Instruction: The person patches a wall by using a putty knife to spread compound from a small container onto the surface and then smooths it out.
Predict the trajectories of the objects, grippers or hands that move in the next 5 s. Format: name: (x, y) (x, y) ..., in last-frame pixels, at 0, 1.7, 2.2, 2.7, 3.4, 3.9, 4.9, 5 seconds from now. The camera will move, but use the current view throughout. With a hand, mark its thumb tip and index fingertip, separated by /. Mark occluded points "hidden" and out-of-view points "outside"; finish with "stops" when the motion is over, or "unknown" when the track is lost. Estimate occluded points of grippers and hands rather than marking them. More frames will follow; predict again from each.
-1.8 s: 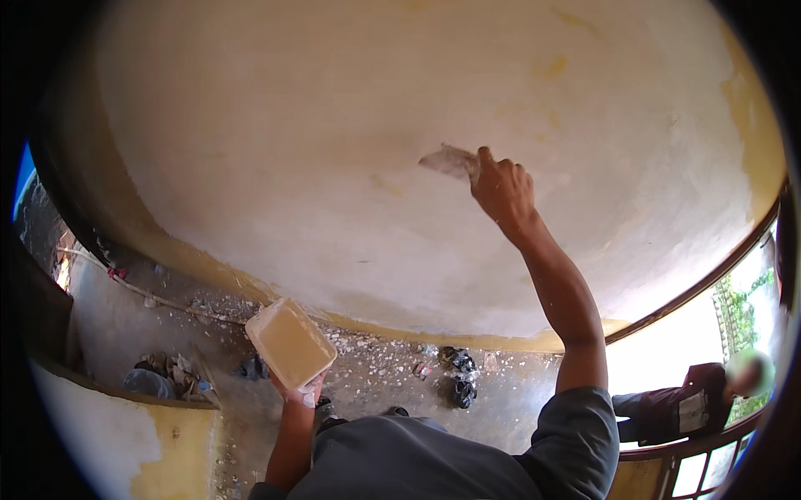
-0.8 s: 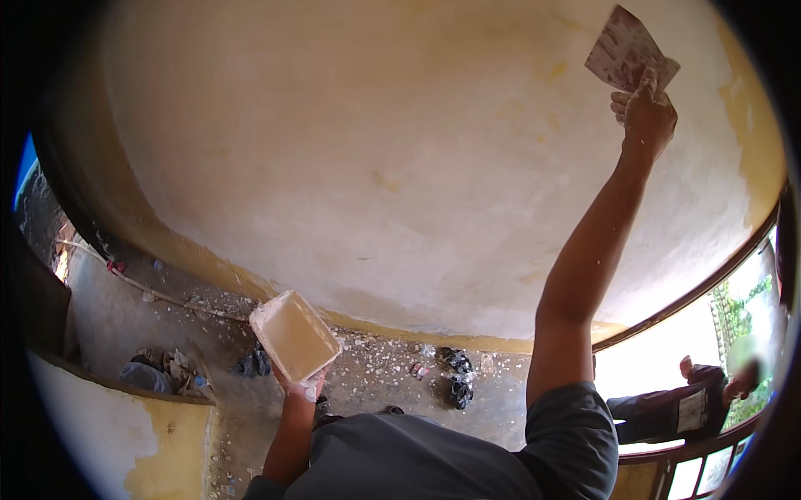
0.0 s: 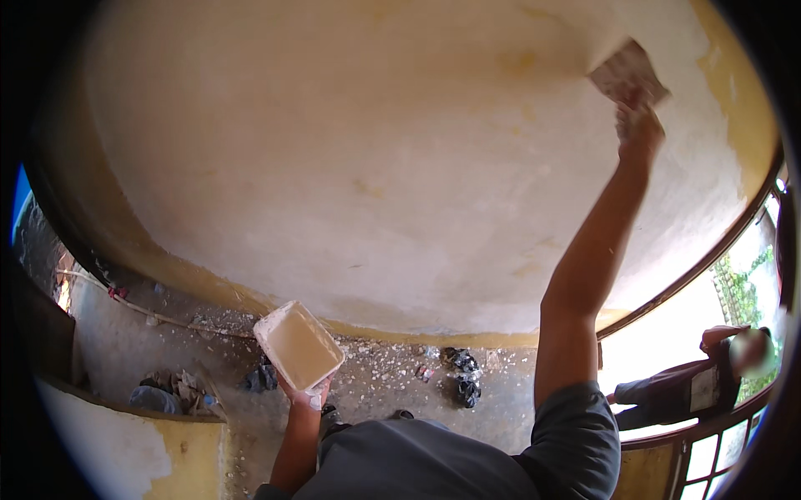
wide putty knife: (628, 75) (374, 24) (620, 155) (622, 211) (413, 117) (323, 35) (502, 41) (554, 103)
rectangular plastic tub of compound: (299, 346) (291, 339) (293, 339) (284, 347) hidden hidden (266, 366) (271, 365)
left hand: (271, 360)/(291, 336) (268, 350)/(288, 321) (269, 342)/(293, 321) (258, 351)/(281, 332) unknown
right hand: (627, 87)/(621, 82) (401, 54)/(419, 46) (621, 167)/(605, 171) (623, 222)/(625, 216) (456, 140)/(489, 125) (356, 60)/(407, 29) (531, 50)/(560, 54) (568, 120)/(588, 123)

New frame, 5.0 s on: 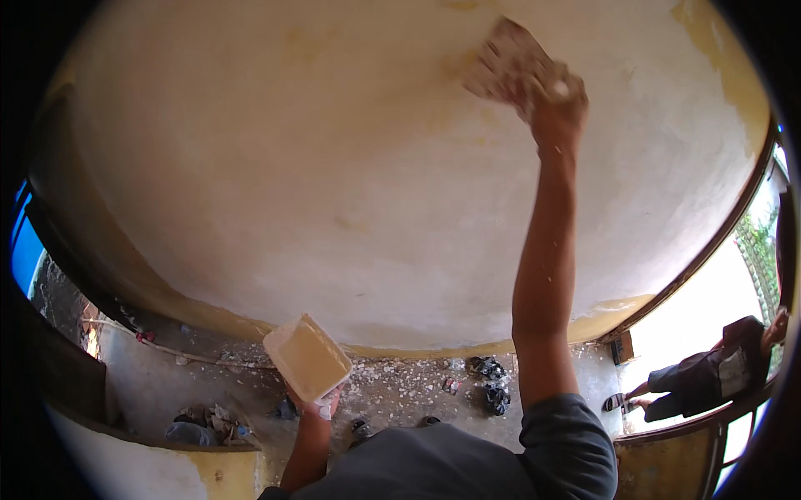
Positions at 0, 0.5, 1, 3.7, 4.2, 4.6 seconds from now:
wide putty knife: (511, 65) (291, 140) (467, 130) (349, 328) (356, 319) (353, 312)
rectangular plastic tub of compound: (307, 357) (310, 358) (303, 364) (353, 339) stops
left hand: (285, 367)/(306, 346) (285, 373)/(305, 345) (286, 378)/(304, 352) (328, 337)/(348, 319) (328, 331)/(346, 316) (323, 329)/(341, 309)
right hand: (527, 79)/(553, 76) (307, 150)/(324, 122) (484, 140)/(510, 130) (384, 338)/(361, 336) (383, 331)/(366, 328) (385, 327)/(371, 321)

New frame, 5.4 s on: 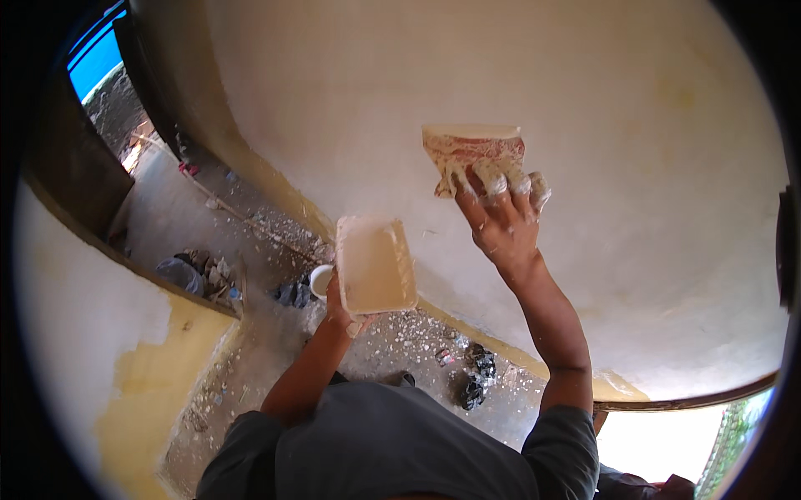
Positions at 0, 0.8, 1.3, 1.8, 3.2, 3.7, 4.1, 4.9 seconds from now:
wide putty knife: (473, 152) (485, 35) outside (451, 74) outside outside outside (722, 142)
rectangular plastic tub of compound: (376, 265) (293, 236) (303, 246) (297, 245) (294, 253) (292, 248) stops
left hand: (342, 261)/(370, 250) (270, 231)/(290, 227) (269, 242)/(296, 235) (266, 243)/(293, 239) (265, 255)/(290, 248) (261, 244)/(288, 240) (261, 244)/(290, 240) (266, 240)/(293, 236)

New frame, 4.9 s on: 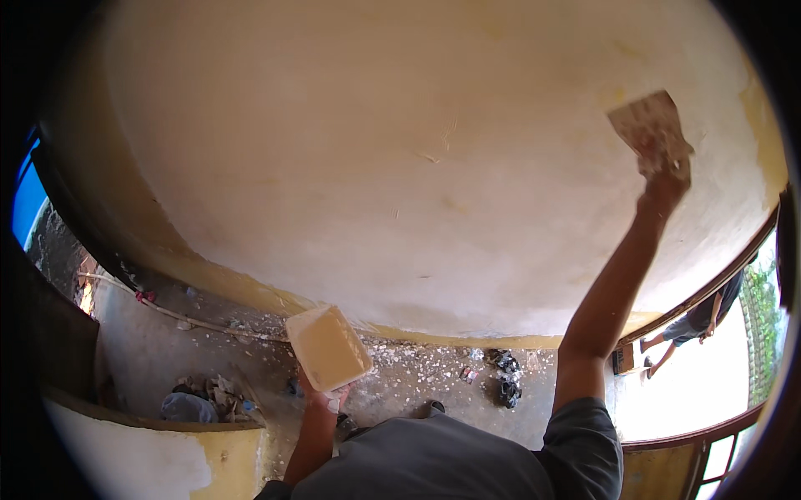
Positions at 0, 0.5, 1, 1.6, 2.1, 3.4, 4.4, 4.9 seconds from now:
wide putty knife: (650, 126) (426, 25) (524, 110) (409, 110) (555, 136) (518, 142) (473, 151) (385, 198)
rectangular plastic tub of compound: (328, 347) (335, 346) (329, 347) (346, 341) (353, 342) (344, 339) (352, 338) (356, 338)
left hand: (298, 356)/(320, 341) (303, 353)/(326, 337) (304, 358)/(325, 336) (325, 345)/(347, 328) (329, 346)/(350, 325) (313, 352)/(335, 336) (325, 344)/(349, 328) (328, 348)/(350, 333)
right hand: (650, 132)/(654, 130) (438, 28)/(477, 16) (555, 125)/(573, 121) (423, 133)/(441, 121) (576, 151)/(584, 143) (534, 159)/(538, 160) (507, 166)/(517, 163) (401, 207)/(409, 203)

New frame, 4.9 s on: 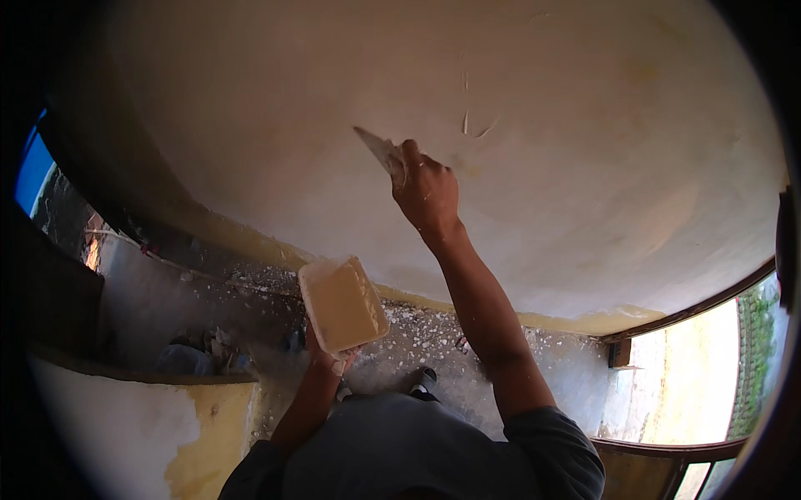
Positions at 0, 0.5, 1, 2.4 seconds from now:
wide putty knife: (382, 151) (549, 73) (596, 153) (531, 200)
rectangular plastic tub of compound: (342, 304) (336, 305) (347, 304) (322, 302)
left hand: (310, 313)/(336, 298) (306, 315)/(330, 299) (317, 304)/(342, 293) (292, 316)/(318, 302)
right hand: (400, 163)/(410, 159) (568, 81)/(586, 75) (603, 155)/(608, 156) (531, 207)/(542, 213)

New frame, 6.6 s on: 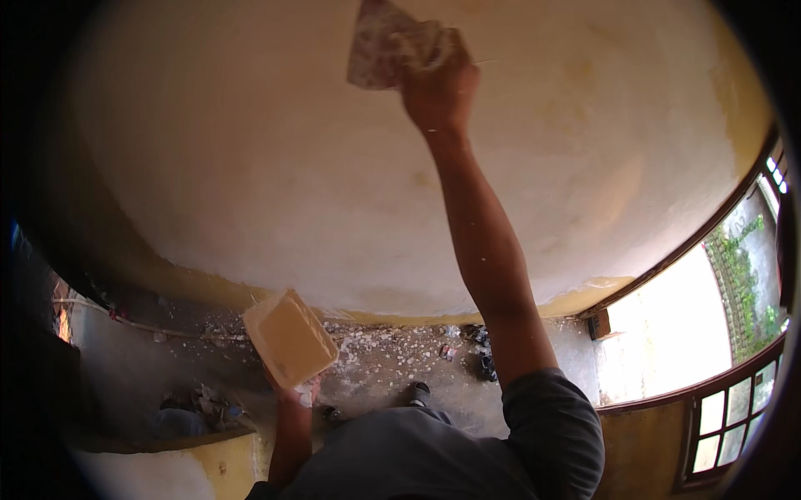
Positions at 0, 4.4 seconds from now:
wide putty knife: (383, 44) (520, 194)
right hand: (415, 47)/(444, 44) (536, 208)/(531, 202)

